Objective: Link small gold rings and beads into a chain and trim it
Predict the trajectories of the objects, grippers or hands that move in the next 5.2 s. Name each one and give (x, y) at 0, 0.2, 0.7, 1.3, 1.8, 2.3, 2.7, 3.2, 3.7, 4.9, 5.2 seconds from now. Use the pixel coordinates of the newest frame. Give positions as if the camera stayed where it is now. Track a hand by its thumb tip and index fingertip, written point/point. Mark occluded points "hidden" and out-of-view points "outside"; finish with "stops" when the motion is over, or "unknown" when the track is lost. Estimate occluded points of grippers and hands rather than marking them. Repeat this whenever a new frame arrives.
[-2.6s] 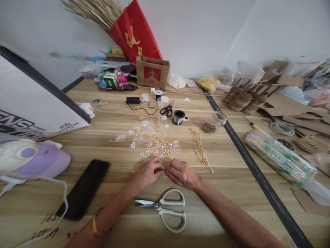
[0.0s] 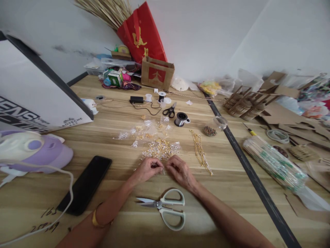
white-handled scissors: (164, 205) (164, 205) (164, 205) (164, 205) (164, 205) (164, 205) (164, 205) (164, 205) (164, 205) (164, 206) (177, 210)
small gold ring and bead chain piece: (164, 169) (164, 169) (164, 168) (165, 167) (159, 164) (159, 165) (156, 161) (157, 162) (158, 165) (163, 169) (163, 169)
left hand: (163, 169)/(163, 171) (163, 169)/(163, 171) (164, 169)/(163, 170) (164, 168)/(165, 170) (160, 164)/(157, 165) (162, 165)/(158, 167) (157, 163)/(156, 164) (158, 163)/(156, 165) (157, 167)/(159, 166) (163, 170)/(162, 174) (163, 170)/(162, 172)
right hand: (168, 166)/(168, 169) (169, 166)/(167, 168) (170, 166)/(168, 169) (168, 169)/(169, 171) (169, 169)/(170, 172) (169, 169)/(169, 171) (169, 169)/(169, 172) (168, 174)/(167, 176) (167, 176)/(167, 178) (172, 215)/(163, 201) (187, 220)/(176, 208)

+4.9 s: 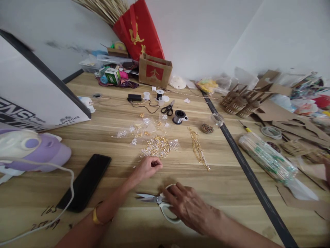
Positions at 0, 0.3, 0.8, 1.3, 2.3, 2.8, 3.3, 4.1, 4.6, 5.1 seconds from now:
white-handled scissors: (164, 200) (177, 204) (187, 188) (178, 182) (176, 187) stops
small gold ring and bead chain piece: (162, 165) (162, 165) (162, 163) (163, 163) (161, 163) (160, 161) (156, 157) (158, 156) stops
left hand: (162, 167)/(162, 170) (162, 166)/(161, 169) (162, 164)/(161, 167) (162, 164)/(162, 168) (161, 163)/(161, 167) (161, 162)/(160, 164) (156, 157)/(156, 158) (157, 156)/(155, 152) (159, 157)/(158, 156) (160, 158)/(159, 157)
right hand: (172, 209)/(163, 196) (186, 212)/(175, 202) (187, 204)/(180, 187) (174, 190)/(174, 186) (177, 197)/(171, 185) (169, 169)/(165, 164) (156, 159)/(158, 159) (160, 156)/(161, 158) stops

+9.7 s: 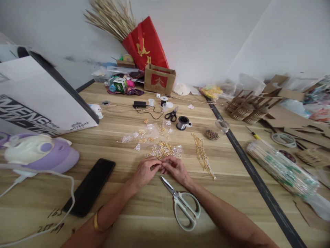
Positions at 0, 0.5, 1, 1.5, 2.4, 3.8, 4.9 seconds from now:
left hand: (160, 165)/(163, 167) (160, 165)/(162, 168) (160, 165)/(163, 169) (158, 167)/(161, 169) (166, 178)/(167, 179) (158, 166)/(158, 168) (161, 165)/(158, 167)
right hand: (163, 164)/(162, 163) (163, 164)/(163, 166) (163, 164)/(163, 166) (167, 159)/(167, 162) (169, 157)/(169, 160) (167, 158)/(167, 160) (168, 159)/(166, 162)

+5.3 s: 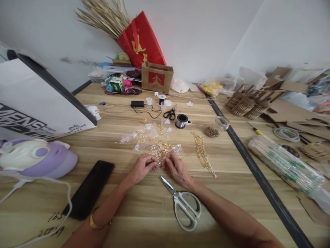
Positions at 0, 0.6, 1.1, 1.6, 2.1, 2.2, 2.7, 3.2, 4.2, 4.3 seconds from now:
right hand: (166, 159)/(165, 162) (166, 160)/(165, 163) (166, 159)/(166, 162) (166, 158)/(166, 161) (166, 160)/(166, 163) (166, 161)/(165, 163) (166, 161)/(165, 163) (166, 163)/(164, 165) (164, 166)/(161, 163) (163, 166)/(160, 165)

